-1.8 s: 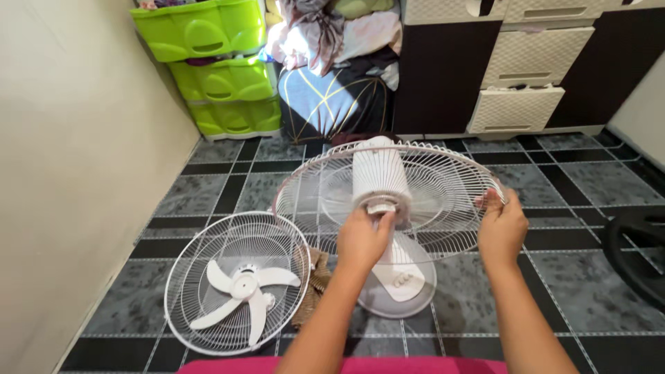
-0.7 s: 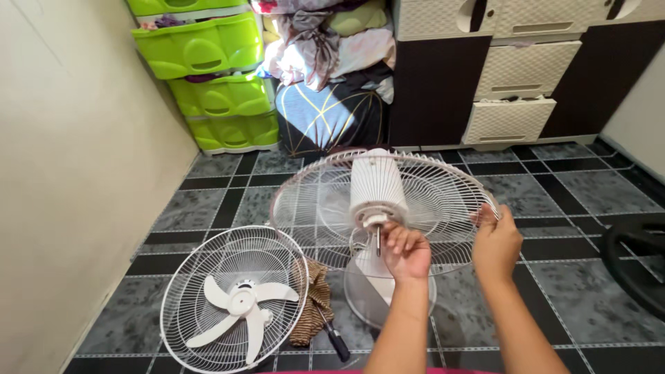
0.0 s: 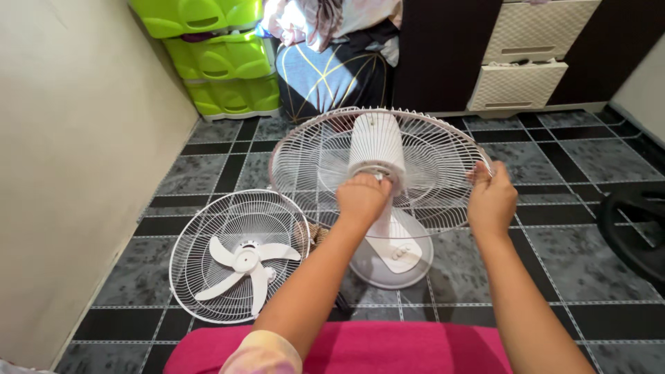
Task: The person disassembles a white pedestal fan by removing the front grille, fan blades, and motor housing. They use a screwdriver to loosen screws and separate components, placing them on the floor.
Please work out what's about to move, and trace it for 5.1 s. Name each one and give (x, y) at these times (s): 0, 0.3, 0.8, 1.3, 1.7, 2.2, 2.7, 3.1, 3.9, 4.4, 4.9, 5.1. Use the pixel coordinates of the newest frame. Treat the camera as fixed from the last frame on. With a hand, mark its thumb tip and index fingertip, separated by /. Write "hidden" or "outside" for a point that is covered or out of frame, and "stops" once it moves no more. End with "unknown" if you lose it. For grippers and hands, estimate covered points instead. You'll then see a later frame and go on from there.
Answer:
white rear fan grille: (380, 172) (379, 167) (377, 172) (377, 171) (378, 175) (380, 172) (380, 175) (384, 173) (390, 178) (390, 178) (397, 176) (397, 177)
left hand: (387, 180)/(371, 184) (368, 180)/(388, 188) (354, 188)/(356, 187) (375, 177)/(357, 174) (361, 189)/(379, 193) (367, 172)/(367, 190) (361, 192)/(375, 196) (363, 183)/(373, 195) (365, 183)/(390, 192) (330, 162)/(303, 138) (342, 130)/(353, 117) (345, 133)/(358, 119)
right hand: (479, 161)/(482, 173) (480, 161)/(478, 174) (476, 162)/(478, 167) (472, 169)/(475, 181) (475, 171)/(477, 182) (476, 169)/(480, 180) (477, 171)/(481, 181) (480, 169)/(482, 180) (397, 186)/(397, 192) (388, 180)/(379, 181) (372, 189)/(394, 182) (368, 194)/(385, 182)

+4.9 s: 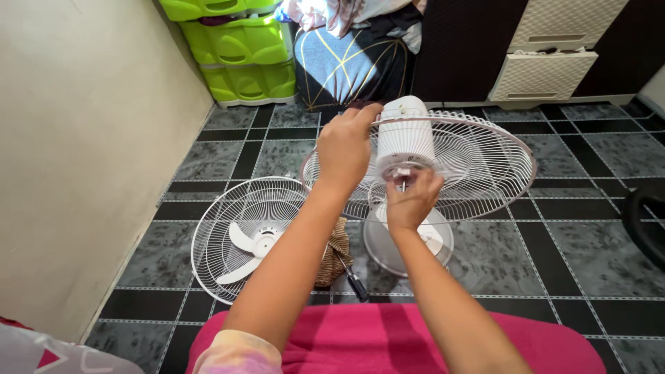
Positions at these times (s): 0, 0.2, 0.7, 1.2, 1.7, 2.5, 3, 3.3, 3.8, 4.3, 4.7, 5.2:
white rear fan grille: (418, 168) (418, 169) (420, 167) (421, 167) (423, 167) (423, 166) (423, 166) (425, 166) (426, 166) (423, 168) (423, 167) (433, 190)
white plastic lock nut: (403, 173) (406, 174) (408, 174) (405, 177) (409, 177) (408, 176) (413, 174) (411, 177) (413, 178) (412, 199) (416, 198) (422, 226)
left hand: (367, 121)/(380, 107) (371, 124)/(384, 109) (372, 123)/(381, 109) (374, 120)/(384, 106) (372, 118)/(382, 106) (369, 122)/(381, 107) (370, 123)/(382, 109) (369, 124)/(380, 110) (365, 127)/(378, 111) (363, 126)/(374, 111) (363, 125)/(372, 112) (360, 148)/(369, 131)
right hand: (392, 182)/(415, 175) (388, 186)/(407, 175) (422, 175)/(408, 174) (399, 183)/(417, 180) (400, 176)/(418, 175) (408, 183)/(426, 174) (416, 179)/(414, 178) (420, 170)/(432, 173) (430, 187)/(417, 183) (441, 182)/(429, 189) (423, 187)/(413, 186) (428, 208)/(418, 212)

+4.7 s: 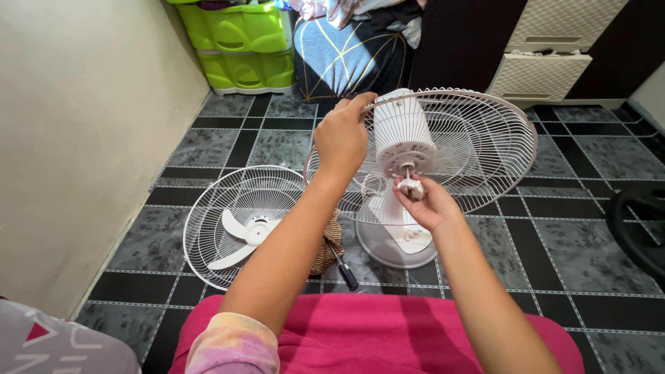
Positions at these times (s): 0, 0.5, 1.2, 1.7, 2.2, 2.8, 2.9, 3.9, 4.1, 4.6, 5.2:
white rear fan grille: (419, 157) (428, 180) (392, 200) (316, 203) (251, 203) (239, 206) (237, 206) (181, 184) (192, 181) (209, 167) (155, 148)
white front grille with fan blades: (249, 229) (249, 229) (249, 229) (249, 229) (249, 229) (249, 229) (249, 229) (249, 229) (249, 229) (250, 205) (308, 119)
white plastic lock nut: (410, 187) (415, 214) (490, 250) (418, 244) (326, 222) (284, 193) (269, 193) (261, 219) (257, 214) (257, 214) (308, 143)
left hand: (362, 109)/(372, 96) (359, 131)/(369, 115) (285, 181)/(288, 172) (206, 208)/(209, 202) (156, 224)/(161, 221) (178, 242)/(184, 242) (185, 252)/(189, 251) (166, 253)/(166, 251) (171, 249)/(173, 248) (175, 233)/(177, 232) (137, 222)/(136, 223)
right hand: (417, 176)/(407, 175) (422, 196)/(412, 200) (493, 237)/(521, 229) (425, 234)/(428, 225) (343, 222)/(346, 219) (300, 203)/(309, 194) (290, 205)/(294, 198) (290, 227)/(296, 214) (306, 229)/(315, 225) (288, 228)/(284, 235) (325, 163)/(323, 165)

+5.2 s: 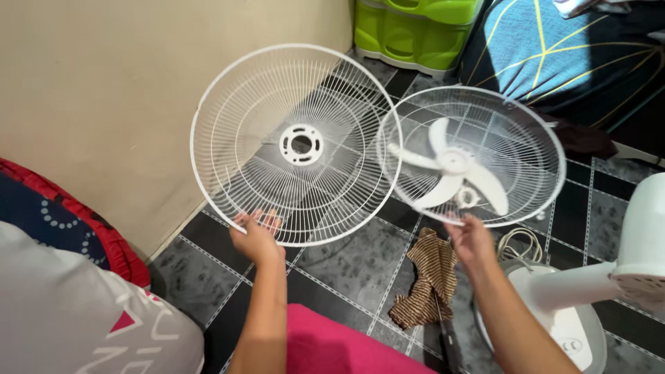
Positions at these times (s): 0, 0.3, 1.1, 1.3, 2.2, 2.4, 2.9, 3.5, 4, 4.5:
white rear fan grille: (298, 144) (301, 176) (357, 223) (354, 224) (351, 231) stops
white front grille with fan blades: (468, 157) (494, 136) (365, 196) (356, 203) (353, 222) (353, 227) stops
white plastic lock nut: (467, 197) (486, 179) (384, 231) (376, 238) (371, 259) stops
white fan motor and stand: (603, 280) (603, 280) (603, 280) (603, 280) (603, 280) (603, 280) (603, 280) outside outside outside
left hand: (246, 215)/(244, 213) (256, 235)/(255, 235) (303, 252)/(306, 252) (302, 251)/(307, 250) (298, 253)/(281, 249) (303, 253)/(274, 242) (513, 290)/(512, 257) (622, 245)/(617, 254) outside/(568, 231) outside
right hand: (465, 220)/(461, 219) (481, 200)/(474, 197) (395, 253)/(389, 245) (387, 261)/(381, 254) (383, 284)/(378, 286) (408, 298)/(404, 290) (648, 361)/(658, 349) outside outside (593, 320)/(610, 300)

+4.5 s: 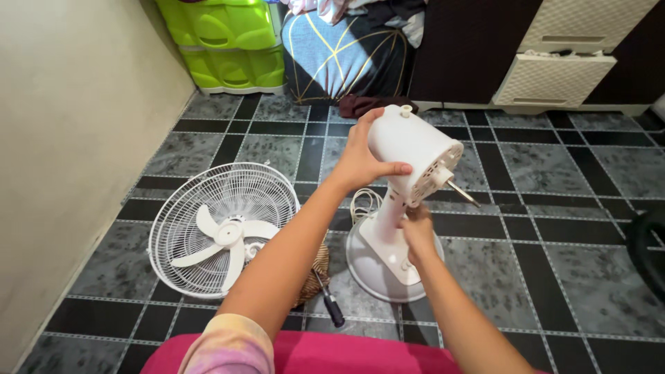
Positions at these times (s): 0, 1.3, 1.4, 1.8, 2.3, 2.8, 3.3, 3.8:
white fan motor and stand: (408, 175) (441, 212) (432, 209) (438, 208) (461, 203) (456, 200) (455, 204) (457, 206)
left hand: (408, 173)/(379, 111) (455, 239)/(376, 179) (451, 238)/(367, 181) (436, 255)/(380, 186) (440, 240)/(428, 227) (450, 226)/(437, 222) (441, 228)/(431, 223) (440, 228)/(434, 228)
right hand: (401, 215)/(409, 197) (437, 232)/(437, 218) (471, 221)/(478, 208) (451, 175)/(504, 162) (490, 170)/(516, 156) (483, 173)/(514, 159) (481, 177)/(516, 158) (471, 191)/(494, 163)

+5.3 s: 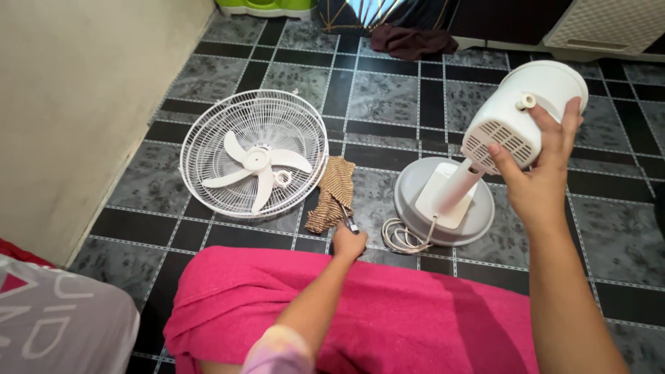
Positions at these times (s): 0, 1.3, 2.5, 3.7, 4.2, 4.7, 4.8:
white fan motor and stand: (504, 140) (521, 128) (523, 118) stops
black-handled screwdriver: (349, 221) (450, 259) (464, 237) (480, 232) (481, 233) (463, 218) (457, 220)
left hand: (361, 232)/(347, 226) (427, 297)/(423, 254) (440, 269)/(436, 231) (442, 280)/(464, 242) (446, 277)/(467, 238) (430, 252)/(434, 213) (426, 252)/(431, 213)
right hand: (488, 150)/(529, 112) (549, 118)/(587, 95) (553, 105)/(587, 79) stops

